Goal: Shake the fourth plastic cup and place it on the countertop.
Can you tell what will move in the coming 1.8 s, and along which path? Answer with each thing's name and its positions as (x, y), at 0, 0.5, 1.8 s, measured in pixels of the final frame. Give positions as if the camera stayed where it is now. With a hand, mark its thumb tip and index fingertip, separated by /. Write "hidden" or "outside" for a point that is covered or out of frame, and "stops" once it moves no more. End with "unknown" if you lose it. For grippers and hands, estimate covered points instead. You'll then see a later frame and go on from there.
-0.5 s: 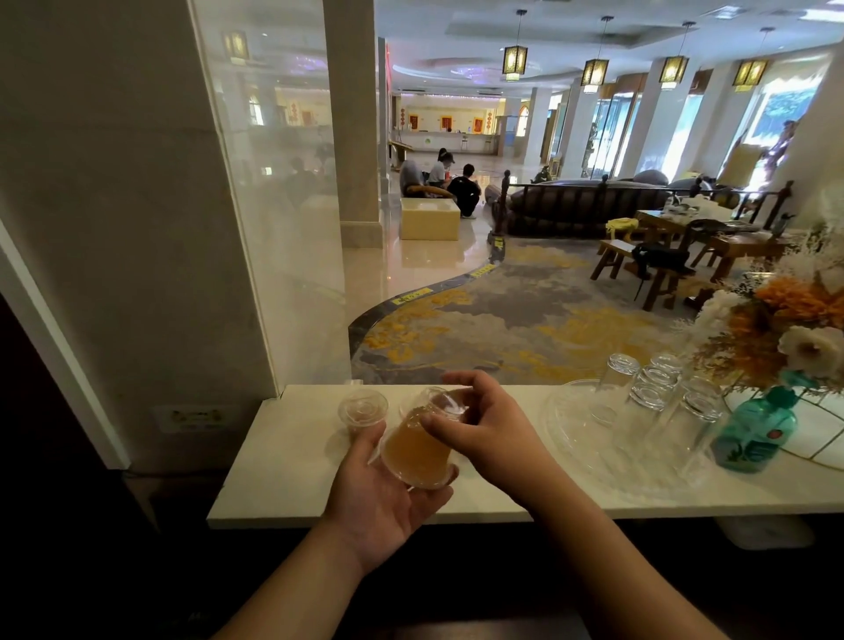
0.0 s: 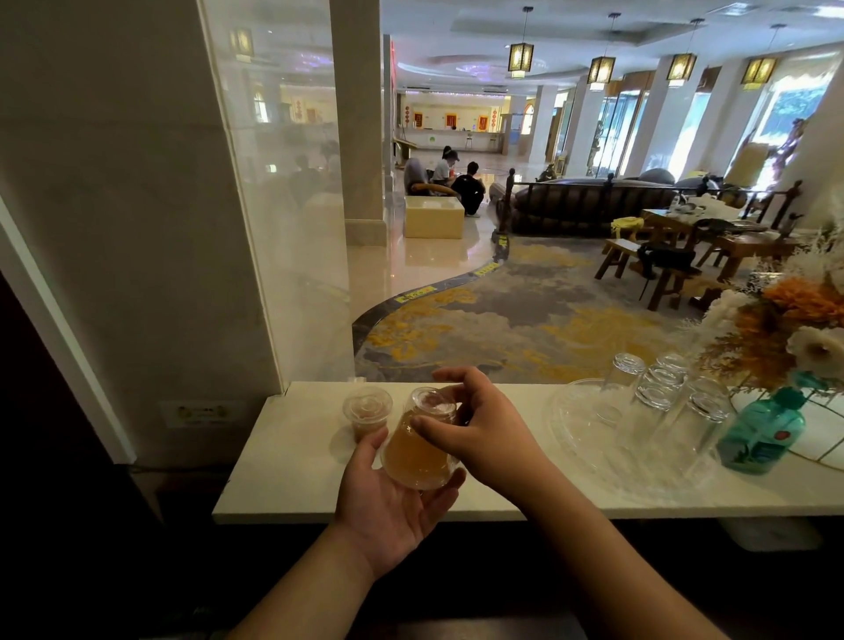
lidded plastic cup of orange drink: (422, 445) (423, 442) (557, 438)
left hand: (391, 424)/(437, 441) (391, 426)/(438, 443) (587, 435)/(558, 390)
right hand: (413, 421)/(434, 372) (414, 418)/(432, 371) (552, 467)/(554, 438)

